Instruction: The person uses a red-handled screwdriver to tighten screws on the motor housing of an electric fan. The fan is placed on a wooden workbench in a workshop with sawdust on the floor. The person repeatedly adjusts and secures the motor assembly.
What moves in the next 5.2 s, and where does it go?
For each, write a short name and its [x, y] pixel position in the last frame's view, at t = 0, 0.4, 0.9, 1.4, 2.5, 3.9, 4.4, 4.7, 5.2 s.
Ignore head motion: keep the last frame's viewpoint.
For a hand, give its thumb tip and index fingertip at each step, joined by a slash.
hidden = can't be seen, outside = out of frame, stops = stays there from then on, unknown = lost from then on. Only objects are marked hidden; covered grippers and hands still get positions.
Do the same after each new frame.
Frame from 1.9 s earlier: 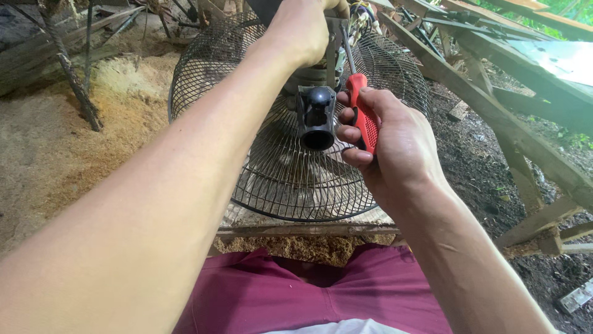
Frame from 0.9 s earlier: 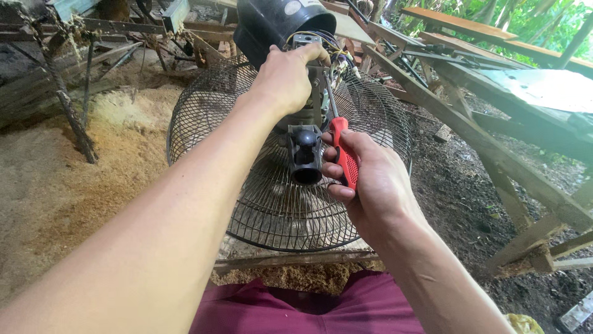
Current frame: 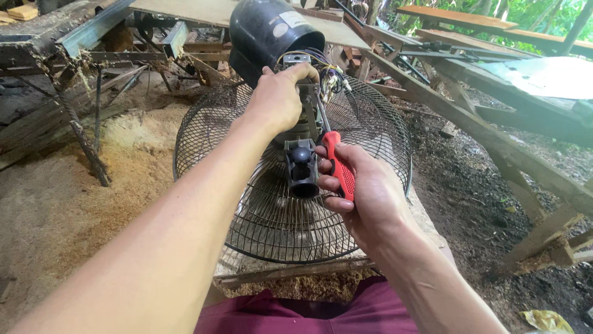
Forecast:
red-handled screwdriver: [332, 144] [333, 142] [334, 129] [328, 130] [317, 126] [330, 129] stops
left hand: [294, 93]/[315, 79] [295, 92]/[315, 78] [298, 86]/[318, 75] [291, 91]/[312, 77] [289, 90]/[310, 75] [289, 97]/[283, 96] stops
right hand: [342, 146]/[322, 151] [343, 144]/[322, 149] [345, 134]/[335, 127] [339, 124]/[326, 133] [318, 116]/[318, 133] [330, 117]/[327, 118] [332, 112]/[330, 128] [331, 117]/[325, 127] [329, 127]/[322, 110]

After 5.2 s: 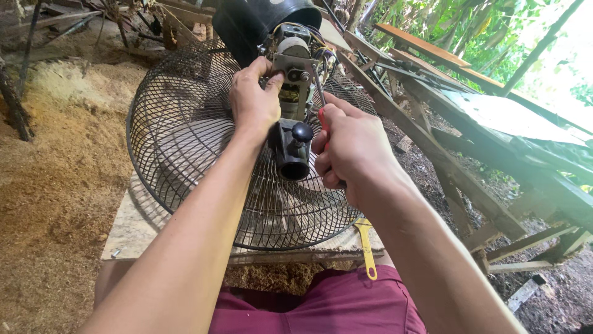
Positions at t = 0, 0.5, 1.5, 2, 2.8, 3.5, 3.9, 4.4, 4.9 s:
red-handled screwdriver: [322, 113] [321, 102] [326, 114] [334, 122] [326, 107] [338, 111] [325, 104] [342, 107] [334, 117]
right hand: [328, 111]/[319, 93] [325, 113]/[329, 97] [326, 98]/[320, 78] [327, 104]/[322, 91] [333, 113]/[332, 102] [348, 97]/[334, 94] [323, 110]/[328, 87] [356, 90]/[337, 89] [335, 104]/[324, 110]

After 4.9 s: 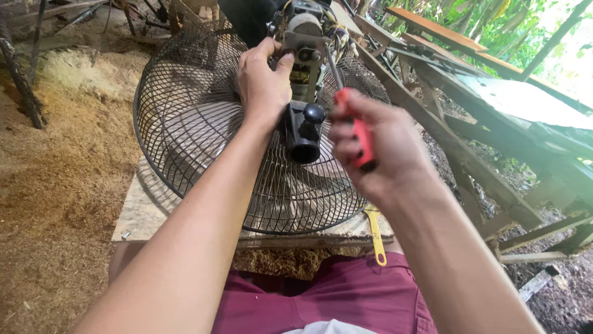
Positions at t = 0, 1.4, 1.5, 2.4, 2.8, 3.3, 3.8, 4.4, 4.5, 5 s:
red-handled screwdriver: [345, 100] [343, 97] [339, 107] [338, 88] [348, 106] [350, 93] [348, 99] [354, 104] stops
left hand: [290, 56]/[281, 53] [288, 58]/[281, 55] [289, 58]/[280, 53] [291, 55]/[282, 50] [291, 57]/[282, 50] [291, 58]/[283, 55] [290, 59]/[283, 54] [290, 59]/[279, 51] [288, 60]/[279, 54] [309, 1]/[307, 12]
right hand: [346, 87]/[334, 93] [343, 91]/[334, 91] [339, 102]/[337, 96] [344, 97]/[340, 78] [350, 107]/[356, 92] [363, 83]/[360, 92] [350, 81]/[347, 93] [360, 99]/[347, 103] [368, 103]/[353, 97] [361, 111]/[352, 88]

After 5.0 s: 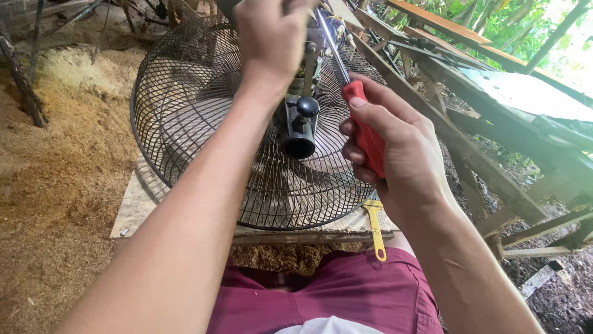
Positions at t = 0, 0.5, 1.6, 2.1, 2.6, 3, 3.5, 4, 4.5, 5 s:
red-handled screwdriver: [355, 95] [371, 106] [345, 100] [342, 96] [343, 95] [342, 100] [351, 98] [347, 89] [340, 93] [338, 98]
left hand: outside/[302, 1] [325, 25]/[316, 19] [308, 18]/[300, 12] [300, 28]/[314, 16] [292, 34]/[319, 24] [315, 30]/[324, 27] [314, 44]/[322, 48] [312, 49]/[324, 47] stops
right hand: [358, 103]/[349, 79] [376, 112]/[365, 93] [350, 100]/[338, 90] [342, 100]/[333, 94] [352, 104]/[337, 97] [353, 103]/[340, 97] [375, 104]/[346, 88] [360, 86]/[353, 89] [346, 88]/[346, 93] [332, 102]/[332, 96]

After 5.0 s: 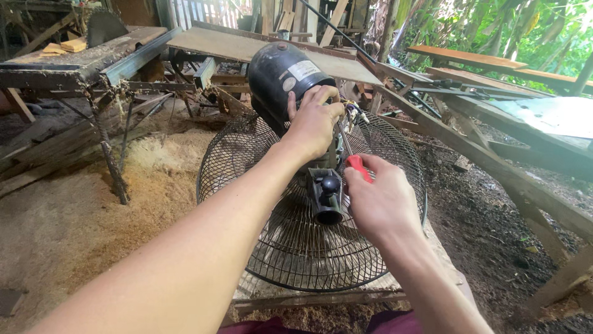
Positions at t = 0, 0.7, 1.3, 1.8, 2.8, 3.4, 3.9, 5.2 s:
red-handled screwdriver: [355, 164] [353, 164] [357, 170] [353, 160] [344, 146] [357, 164] [355, 171] [359, 193]
left hand: [333, 121]/[342, 119] [332, 122]/[342, 120] [326, 126]/[341, 118] [329, 122]/[340, 116] [330, 117]/[341, 113] [328, 117]/[340, 115] [323, 118]/[338, 113] [333, 103]/[335, 109]
right hand: [349, 170]/[351, 162] [350, 163]/[351, 150] [364, 165]/[351, 157] [353, 159]/[349, 151] [351, 170]/[353, 147] [363, 155]/[350, 148] [366, 164]/[348, 168] [364, 188]/[348, 189]

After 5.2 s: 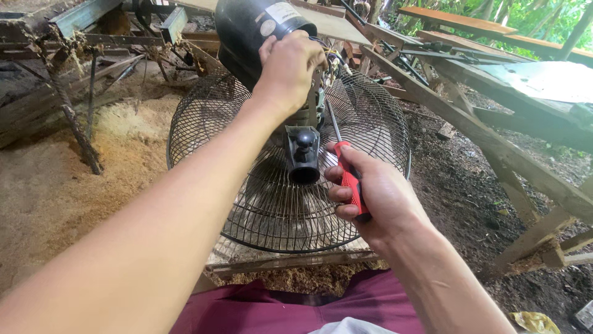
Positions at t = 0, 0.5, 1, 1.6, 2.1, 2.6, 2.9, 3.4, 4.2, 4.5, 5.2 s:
red-handled screwdriver: [343, 154] [347, 162] [349, 161] [350, 177] [343, 179] [347, 176] [347, 178] [346, 181] [343, 163] [326, 169] [331, 168]
small silver screw: hidden [169, 262] [169, 262] [169, 262] [169, 262] [169, 262] [169, 262] hidden hidden [291, 84] [299, 85]
left hand: [318, 57]/[321, 64] [258, 56]/[266, 55] [222, 107]/[236, 106] [209, 157]/[220, 147] [202, 183]/[207, 173] [166, 209]/[172, 198] [167, 231]/[172, 225] [174, 259]/[174, 257] [240, 129]/[251, 131] [284, 82]/[290, 88] [254, 80]/[259, 88]
right hand: [348, 149]/[331, 151] [349, 156]/[334, 156] [351, 156]/[337, 157] [348, 175]/[333, 185] [340, 174]/[326, 181] [342, 175]/[329, 177] [338, 179]/[328, 180] [339, 182]/[328, 183] [338, 167]/[324, 175] [322, 173]/[308, 185] [325, 173]/[312, 181]

